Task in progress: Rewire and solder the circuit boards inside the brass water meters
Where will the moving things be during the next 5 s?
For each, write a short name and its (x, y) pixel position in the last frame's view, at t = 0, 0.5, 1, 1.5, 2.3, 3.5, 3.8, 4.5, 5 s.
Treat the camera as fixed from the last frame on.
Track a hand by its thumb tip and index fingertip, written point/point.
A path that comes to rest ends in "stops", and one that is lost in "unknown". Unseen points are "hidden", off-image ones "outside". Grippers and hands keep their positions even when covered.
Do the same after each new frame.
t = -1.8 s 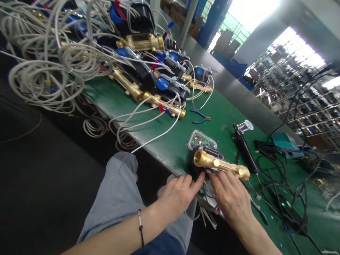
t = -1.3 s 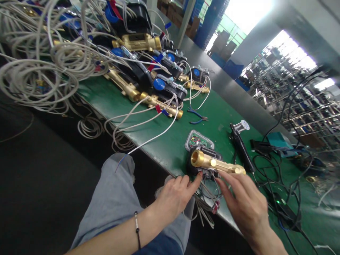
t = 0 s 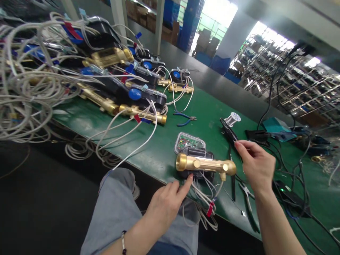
brass water meter with black housing: (201, 166) (196, 170) (191, 170) (190, 170) (201, 167) (195, 171) stops
black electric screwdriver: (231, 135) (231, 135) (231, 135) (231, 135) (232, 137) (246, 172) (260, 207) (251, 202) (250, 201)
right hand: (236, 145)/(236, 143) (198, 182)/(194, 178) (196, 181)/(192, 177) (194, 179)/(192, 177) (237, 139)/(241, 135) unknown

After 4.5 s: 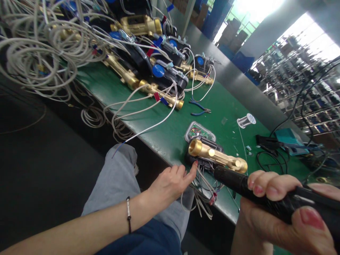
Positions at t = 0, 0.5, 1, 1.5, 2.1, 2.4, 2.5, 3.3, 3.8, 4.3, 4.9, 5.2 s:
brass water meter with black housing: (210, 156) (211, 156) (210, 156) (210, 156) (209, 148) (210, 139) (212, 139) (223, 155) (221, 156) (221, 156) stops
black electric screwdriver: (279, 197) (277, 195) (276, 194) (273, 191) (259, 169) (265, 162) (272, 165) (320, 206) (337, 220) (330, 217) (322, 219) (326, 215)
left hand: (182, 176)/(196, 165) (182, 176)/(196, 165) (183, 176)/(195, 165) (181, 177)/(196, 165) (181, 177)/(194, 166) (183, 169)/(190, 162) (193, 154)/(198, 142) (195, 169)/(202, 168) (199, 167)/(199, 167) (201, 167)/(200, 167) (201, 163)/(201, 163) (200, 164)/(199, 164)
right hand: (310, 205)/(327, 195) (295, 198)/(315, 188) (311, 206)/(324, 189) (294, 199)/(312, 182) (253, 174)/(274, 164) (253, 167)/(271, 151) (257, 166)/(275, 150) (294, 200)/(323, 189) (300, 209)/(330, 201) (294, 206)/(323, 198) (290, 205)/(317, 197) (310, 209)/(335, 199)

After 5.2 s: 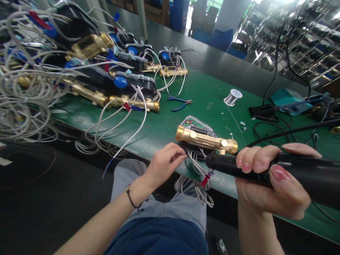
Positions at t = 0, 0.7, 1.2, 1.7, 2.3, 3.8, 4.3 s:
brass water meter with black housing: (201, 143) (201, 143) (201, 142) (201, 143) (197, 142) (193, 142) (198, 141)
black electric screwdriver: (279, 172) (271, 164) (269, 162) (266, 161) (262, 155) hidden (228, 114)
left hand: (185, 156)/(185, 156) (186, 158)/(186, 159) (186, 158)/(186, 159) (187, 155)/(190, 155) (188, 136)/(187, 133) (165, 118)/(171, 121) (185, 148)/(177, 157)
right hand: (272, 169)/(294, 151) (266, 164)/(285, 145) (264, 162)/(281, 143) (253, 159)/(275, 138) (227, 153)/(250, 132) unknown

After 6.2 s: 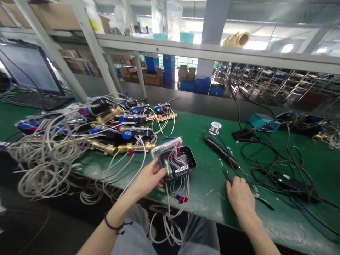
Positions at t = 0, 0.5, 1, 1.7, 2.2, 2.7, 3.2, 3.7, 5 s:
brass water meter with black housing: (178, 163) (181, 173) stops
clear plastic cover with green circuit board: (166, 147) (167, 147) (184, 164) (200, 211) (203, 204) (204, 203) (210, 193) (210, 191) (208, 189)
black tweezers: (225, 174) (226, 171) (224, 178) (223, 188) (230, 188) (231, 201) (233, 210) (228, 205) (223, 197)
white rubber gasket: hidden hidden hidden (211, 225) (215, 210) (215, 207) (220, 196) (220, 195) (218, 190)
left hand: (168, 169)/(166, 163) (155, 148)/(158, 154) (176, 180)/(175, 176) (184, 243)/(198, 238) (205, 231)/(207, 231) (209, 230)/(208, 228) (222, 221)/(220, 212) (222, 219)/(218, 218) (221, 217)/(218, 215)
right hand: (229, 181)/(231, 183) (230, 179)/(230, 181) (226, 186)/(223, 187) (217, 196)/(215, 193) (230, 194)/(227, 193) (233, 208)/(229, 204) (240, 219)/(232, 208) (238, 221)/(228, 208) (227, 211)/(224, 207)

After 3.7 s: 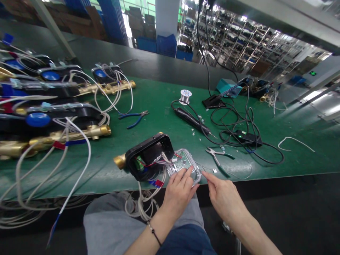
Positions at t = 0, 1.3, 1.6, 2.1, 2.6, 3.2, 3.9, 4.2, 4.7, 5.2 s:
black tweezers: (201, 171) (197, 165) (198, 165) (200, 164) (201, 164) (203, 164) (202, 164) (202, 164) (205, 172) (196, 180)
left hand: (197, 184)/(193, 184) (195, 183)/(193, 182) (197, 183)/(193, 183) (196, 183)/(192, 184) (196, 183)/(192, 184) (197, 184)/(192, 184) (197, 183)/(192, 185) (196, 183)/(192, 184) (191, 190)/(187, 191) (192, 193)/(188, 192)
right hand: (210, 181)/(201, 173) (201, 176)/(197, 174) (217, 171)/(200, 166) (214, 177)/(202, 166) unknown

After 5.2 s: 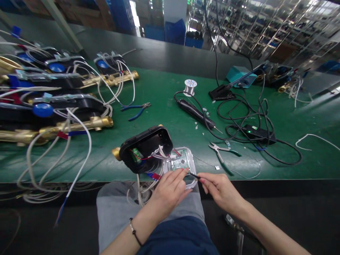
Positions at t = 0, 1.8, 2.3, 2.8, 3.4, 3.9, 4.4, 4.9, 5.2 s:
clear plastic cover with green circuit board: (180, 165) (180, 164) (181, 164) (182, 164) (183, 166) (180, 168) (176, 167) (176, 168) (183, 177)
black tweezers: (195, 176) hidden (199, 166) (203, 168) (200, 167) (236, 153) (259, 166) stops
white rubber gasket: (192, 164) (190, 161) (192, 163) (192, 164) (192, 165) (184, 165) (171, 153) (167, 154) (151, 152)
left hand: (190, 189)/(186, 188) (191, 186)/(190, 185) (192, 186)/(189, 185) (192, 186)/(188, 186) (192, 191)/(189, 186) (179, 178)/(183, 174) (160, 166)/(166, 165) (147, 168)/(153, 170) (127, 160)/(133, 155)

